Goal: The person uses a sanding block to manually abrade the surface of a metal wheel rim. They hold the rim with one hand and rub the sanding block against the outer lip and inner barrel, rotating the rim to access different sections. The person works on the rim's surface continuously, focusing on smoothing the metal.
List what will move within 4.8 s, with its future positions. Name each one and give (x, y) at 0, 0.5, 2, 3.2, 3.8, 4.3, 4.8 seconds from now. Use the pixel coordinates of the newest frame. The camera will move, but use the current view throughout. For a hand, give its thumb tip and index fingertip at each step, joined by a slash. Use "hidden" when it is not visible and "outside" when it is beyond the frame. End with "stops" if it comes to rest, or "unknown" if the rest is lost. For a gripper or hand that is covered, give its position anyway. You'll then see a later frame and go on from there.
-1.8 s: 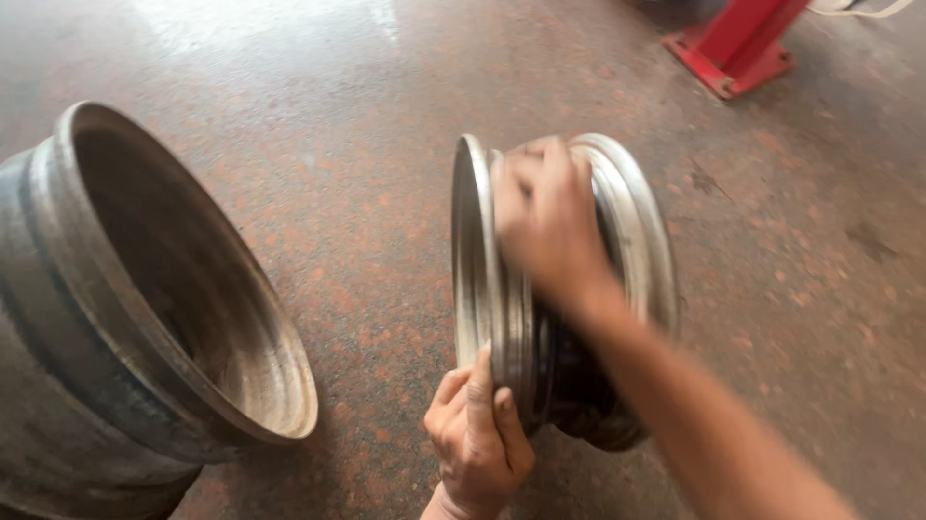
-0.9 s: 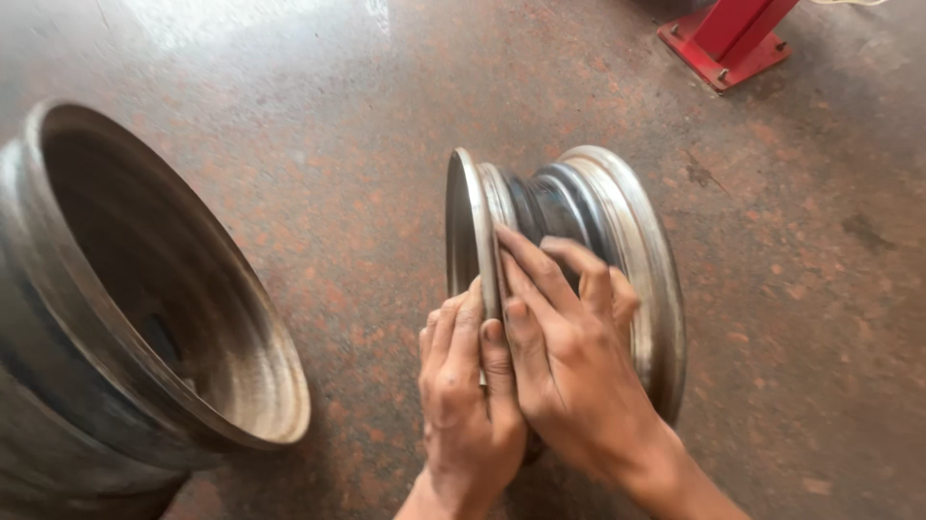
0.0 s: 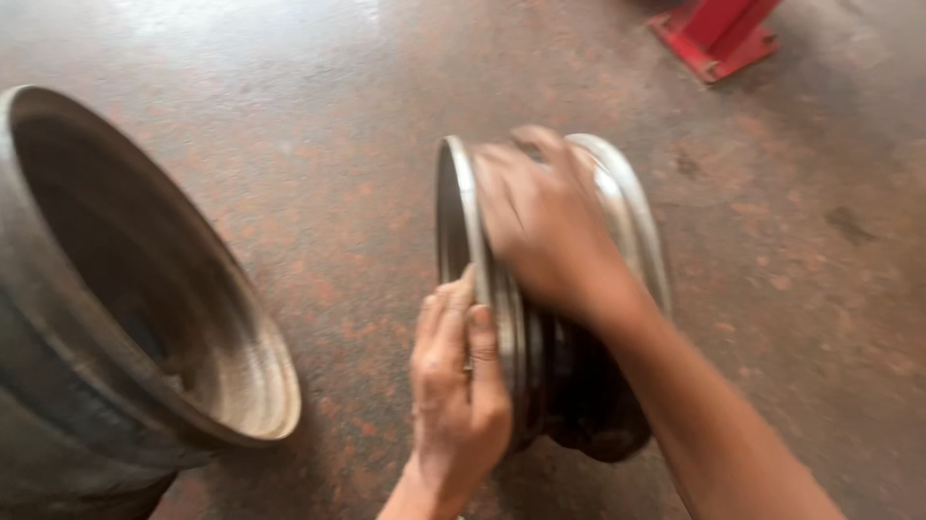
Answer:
silver and black metal wheel rim: (553, 293) (540, 290) (526, 267) (528, 264) (534, 266) (539, 280) (540, 279)
folded reddish-brown sandpaper: hidden hidden (535, 273) (511, 194) (526, 263) (492, 183) (494, 209)
left hand: (477, 305)/(482, 265) (477, 294)/(489, 252) (473, 241)/(483, 197) (478, 253)/(474, 208) (479, 273)/(483, 232) (482, 281)/(491, 242) (482, 296)/(487, 251)
right hand: (494, 176)/(489, 155) (498, 167)/(490, 159) (519, 229)/(527, 224) (491, 147)/(499, 163) (508, 191)/(518, 217) (475, 121)/(495, 143) (471, 117)/(491, 141)

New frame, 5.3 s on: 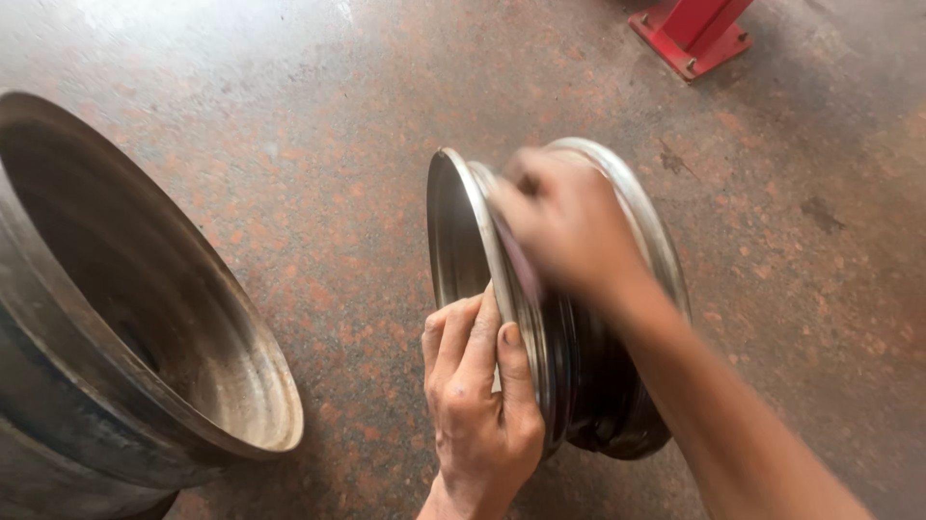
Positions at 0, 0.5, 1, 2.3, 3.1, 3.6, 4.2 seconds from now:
silver and black metal wheel rim: (557, 299) (561, 272) (567, 267) (560, 255) (557, 248) (561, 243) (555, 250)
left hand: (509, 329)/(507, 284) (494, 227)/(508, 201) (495, 201)/(475, 152) (494, 185)/(477, 143) (492, 177)/(474, 137) (492, 183)/(474, 140) (493, 225)/(476, 172)
right hand: (494, 187)/(514, 211) (532, 272)/(537, 288) (517, 186)/(524, 208) (515, 186)/(541, 200) (530, 228)/(531, 239) (502, 134)/(506, 141) (507, 167)/(518, 182)

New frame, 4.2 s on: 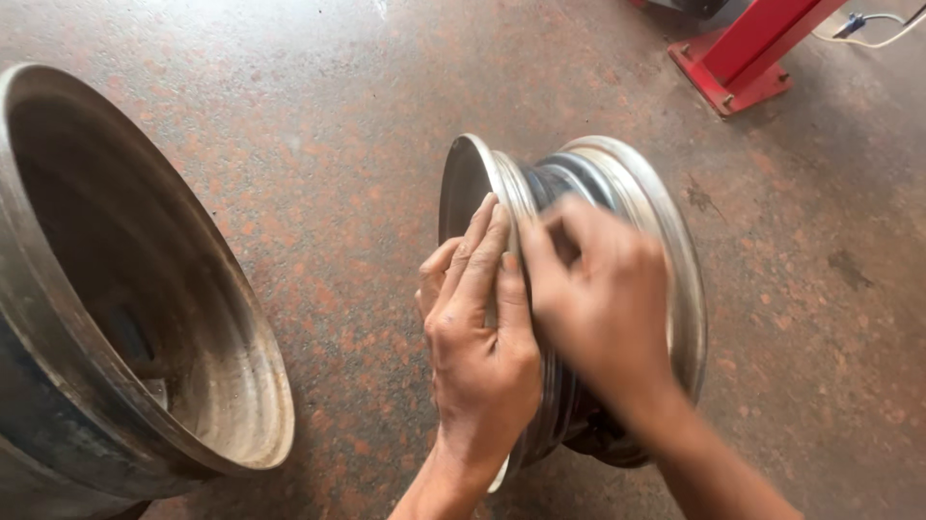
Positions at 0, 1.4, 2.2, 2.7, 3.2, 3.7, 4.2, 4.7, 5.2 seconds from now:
silver and black metal wheel rim: (572, 303) (591, 292) (585, 292) (589, 293) (590, 286) (596, 279) (600, 269) (585, 259) (597, 267)
left hand: (508, 267)/(497, 207) (525, 189)/(510, 148) (527, 176)/(510, 137) (530, 185)/(511, 145) (530, 165)/(512, 130) (524, 158)/(508, 122) (525, 139)/(527, 123) (532, 167)/(531, 151) (534, 179)/(513, 116)
right hand: (530, 204)/(539, 220) (566, 268)/(584, 291) (560, 300)/(573, 322) (553, 180)/(581, 202) (567, 263)/(562, 280) (577, 280)/(570, 306) (564, 195)/(565, 226) (567, 193)/(548, 191) (568, 192)/(554, 208)

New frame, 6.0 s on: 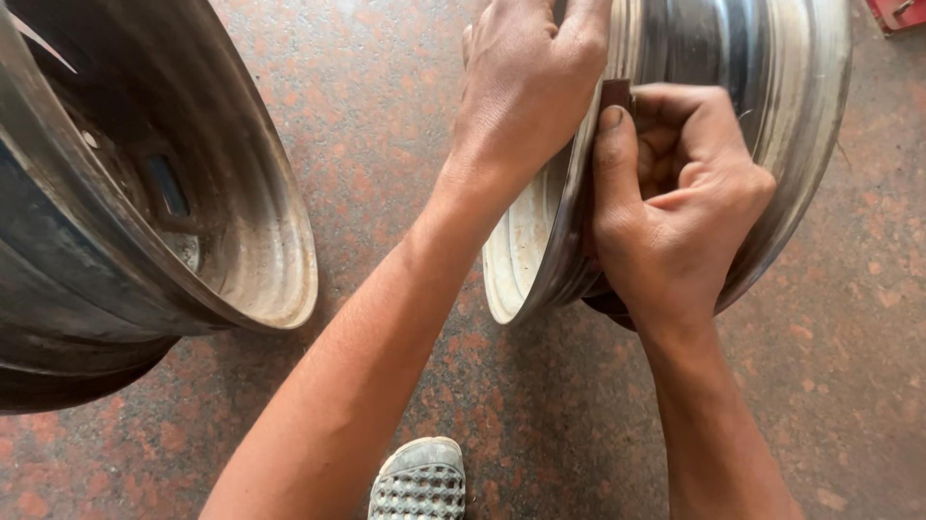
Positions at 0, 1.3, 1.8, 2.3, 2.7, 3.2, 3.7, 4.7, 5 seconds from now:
silver and black metal wheel rim: (658, 108) (653, 126) (660, 128) (655, 106) (668, 115) (664, 154) (649, 163) (639, 153) (627, 100)
folded reddish-brown sandpaper: (613, 118) hidden hidden (608, 124) (612, 94) (616, 61) (614, 87) hidden hidden
left hand: outside (596, 8)/outside (602, 35)/outside outside outside (583, 109)/(581, 24) (576, 171)/(583, 86) (583, 88)/(572, 13) (530, 261)/(524, 200)
right hand: (614, 112)/(623, 114) (626, 63)/(644, 81) outside/(653, 18) (623, 89)/(623, 107) (627, 113)/(626, 133) outside/(613, 5) outside/(622, 30) (622, 23)/(640, 35) outside

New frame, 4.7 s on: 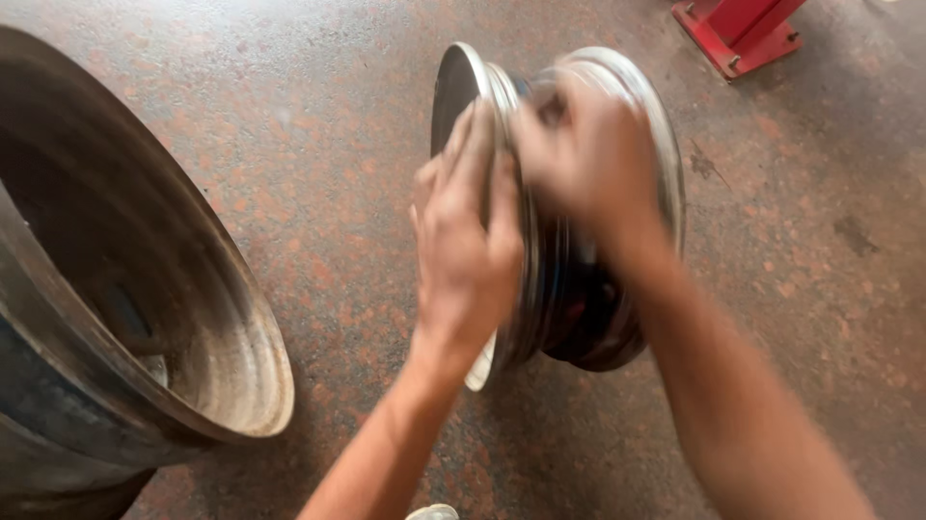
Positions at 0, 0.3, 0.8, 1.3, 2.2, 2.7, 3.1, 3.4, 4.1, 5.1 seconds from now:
silver and black metal wheel rim: (557, 211) (539, 168) (567, 233) (561, 212) (551, 194) (560, 217) (558, 221) (561, 214) (559, 211) (549, 192)
folded reddish-brown sandpaper: hidden hidden (527, 179) hidden hidden hidden hidden hidden (527, 155) (528, 167)
left hand: (501, 168)/(480, 111) (488, 313)/(473, 264) (498, 234)/(491, 173) (494, 162)/(488, 110) (490, 171)/(485, 117) (500, 201)/(492, 145) (492, 203)/(489, 151) (495, 204)/(490, 150) (501, 184)/(494, 136) (494, 168)/(484, 118)
right hand: (521, 113)/(537, 119) (483, 12)/(485, 35) (512, 103)/(525, 122) (525, 150)/(548, 163) (512, 73)/(527, 80) (514, 68)/(537, 77) (504, 112)/(526, 131) (491, 66)/(514, 89) (508, 82)/(514, 106) (509, 91)/(515, 118)

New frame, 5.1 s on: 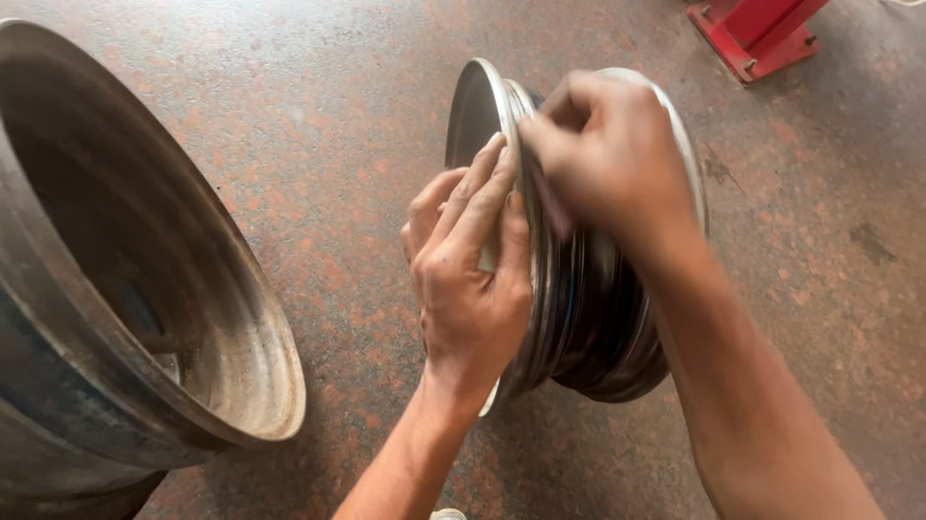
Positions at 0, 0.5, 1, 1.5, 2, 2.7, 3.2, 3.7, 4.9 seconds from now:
silver and black metal wheel rim: (576, 231) (578, 241) (577, 225) (577, 228) (574, 214) (549, 233) (576, 232) (565, 222) (560, 217)
folded reddish-brown sandpaper: (553, 202) hidden hidden hidden (544, 305) (614, 281) (583, 244) (555, 191) hidden
left hand: (521, 206)/(510, 155) (515, 180)/(510, 133) (518, 184)/(511, 132) (518, 158)/(508, 110) (511, 104)/(504, 69) (485, 272)/(463, 218) (520, 121)/(506, 68) (514, 121)/(504, 70) (506, 129)/(490, 77)
right hand: (535, 126)/(540, 152) (549, 219)/(574, 227) (552, 147)/(562, 170) (544, 132)/(570, 141) (537, 274)/(560, 287) (619, 316)/(616, 354) (586, 255)/(588, 211) (557, 196)/(554, 189) (531, 99)/(546, 110)

